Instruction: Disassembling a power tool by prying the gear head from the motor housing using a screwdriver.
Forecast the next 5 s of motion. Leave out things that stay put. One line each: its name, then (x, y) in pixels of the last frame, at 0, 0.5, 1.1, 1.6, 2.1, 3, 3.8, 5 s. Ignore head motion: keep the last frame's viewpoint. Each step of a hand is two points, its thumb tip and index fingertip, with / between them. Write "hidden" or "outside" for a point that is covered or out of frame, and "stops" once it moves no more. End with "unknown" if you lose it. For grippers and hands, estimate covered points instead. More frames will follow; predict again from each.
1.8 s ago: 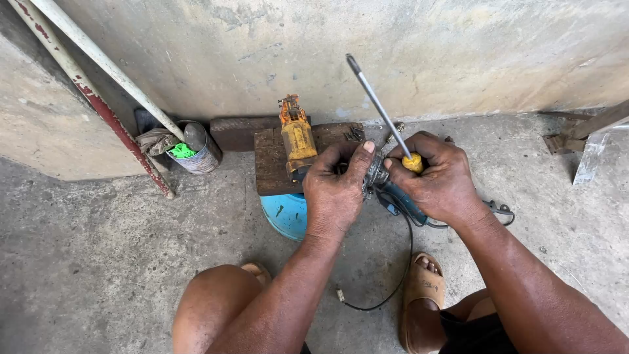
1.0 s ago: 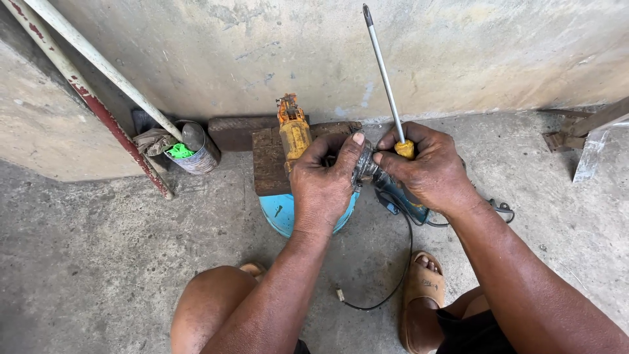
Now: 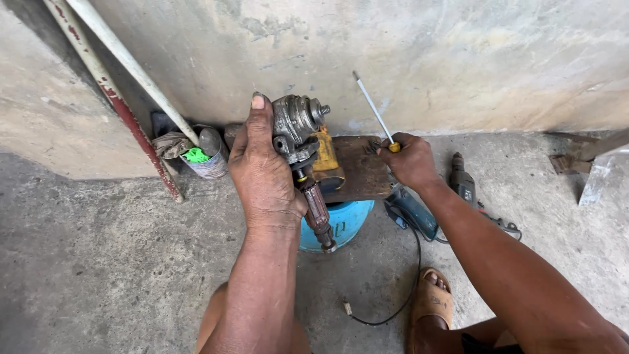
metal gear head with armature: (303, 152) (305, 151) (386, 181) (378, 191) (374, 189) (370, 196) stops
long screwdriver with yellow and black handle: (384, 128) (417, 119) (418, 198) (411, 223) (452, 190) (412, 297) (415, 295) (424, 295)
left hand: (260, 95)/(274, 112) (259, 92)/(281, 107) (360, 144)/(367, 132) (357, 140)/(387, 150) (366, 150)/(381, 154) (374, 182)/(383, 168) (383, 184)/(389, 172) (384, 186)/(389, 172)
right hand: (381, 151)/(384, 146) (392, 143)/(397, 141) (393, 256)/(394, 222) (386, 247)/(394, 217) (420, 217)/(418, 199) outside/(436, 318) outside/(440, 317) outside/(450, 317)

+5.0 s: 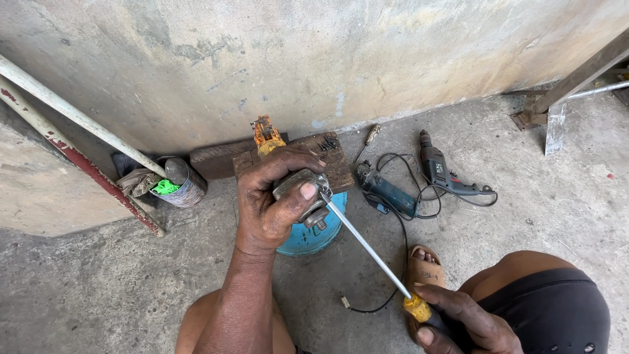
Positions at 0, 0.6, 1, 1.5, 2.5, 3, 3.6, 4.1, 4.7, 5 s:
metal gear head with armature: (307, 197) (313, 199) (317, 195) (315, 198) (293, 187) (302, 187) (302, 186) (298, 187) stops
long screwdriver with yellow and black handle: (392, 276) (413, 273) (407, 265) (415, 250) (381, 214) (385, 213) (383, 212) (379, 225) (378, 220) (378, 226)
left hand: (311, 186)/(319, 170) (329, 191)/(325, 172) (308, 176)/(317, 163) (310, 178)/(316, 168) (286, 160)/(287, 163) (295, 162)/(296, 161) (292, 163)/(294, 163) (289, 164)/(291, 165) stops
right hand: (420, 331)/(418, 291) (436, 322)/(430, 282) (465, 317)/(431, 284) (444, 297)/(448, 255) (410, 235)/(406, 237) (402, 246)/(413, 230) (405, 247)/(419, 232) (410, 246)/(401, 249) (408, 247)/(404, 248) (412, 243)/(397, 250)

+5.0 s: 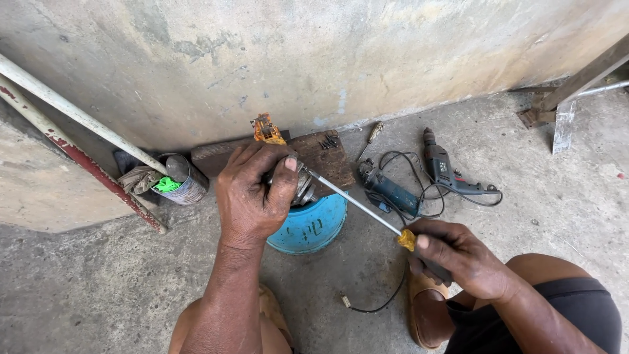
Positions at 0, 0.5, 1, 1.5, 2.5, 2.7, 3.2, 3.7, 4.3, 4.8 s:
metal gear head with armature: (300, 185) (305, 186) (305, 185) (306, 186) (302, 185) (302, 184) (303, 183) (302, 182) (304, 183) (285, 179)
long screwdriver with yellow and black handle: (383, 222) (385, 218) (386, 221) (389, 217) (386, 215) (388, 215) (390, 218) (385, 215) (385, 214) (374, 198)
left hand: (290, 160)/(292, 162) (294, 161)/(297, 162) (294, 161)/(297, 163) (295, 161)/(298, 164) (290, 161)/(294, 161) (292, 160)/(294, 163) (291, 160)/(295, 164) (291, 158)/(293, 162) (292, 158)/(294, 165) (265, 146)/(278, 158)
right hand: (418, 240)/(402, 248) (406, 246)/(414, 238) (422, 236)/(423, 262) (421, 239)/(421, 252) (411, 251)/(424, 236) (417, 236)/(418, 239) (418, 238)/(420, 250) (405, 247)/(415, 228) (397, 249)/(403, 226) (385, 221)/(396, 204)

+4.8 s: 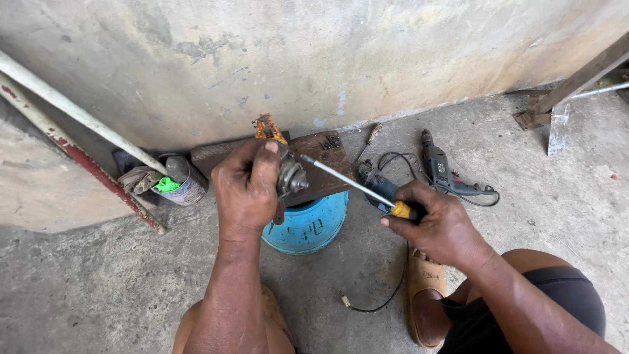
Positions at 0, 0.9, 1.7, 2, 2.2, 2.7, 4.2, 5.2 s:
metal gear head with armature: (287, 177) (303, 181) (324, 181) (328, 180) (328, 179) (328, 178) (325, 178) (320, 174)
long screwdriver with yellow and black handle: (375, 196) (321, 157) stops
left hand: (268, 144)/(280, 156) (284, 140)/(297, 151) (322, 159)/(319, 160) (327, 158)/(322, 161) stops
right hand: (386, 219)/(396, 203) (331, 173)/(328, 161) (343, 167)/(342, 175) (340, 168)/(342, 169) (341, 169)/(340, 170) (343, 171)/(341, 171) (343, 175)/(342, 140) (343, 171)/(335, 144)

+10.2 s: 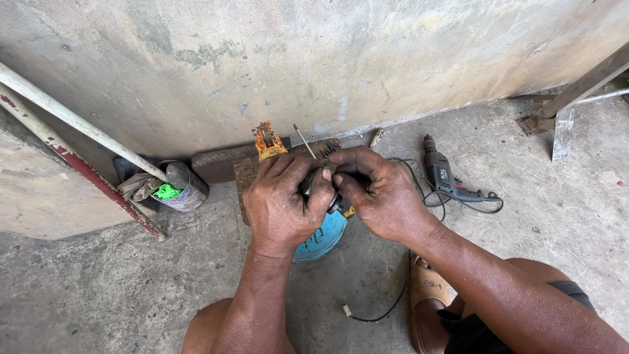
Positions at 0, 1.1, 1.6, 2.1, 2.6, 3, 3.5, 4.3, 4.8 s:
right hand: (336, 176)/(329, 161) (337, 180)/(332, 145) (338, 182)/(334, 147) (336, 183)/(338, 147) (334, 181)/(334, 151) (337, 177)/(332, 159) (333, 186)/(335, 153) (333, 184)/(333, 160) (330, 182)/(331, 163)

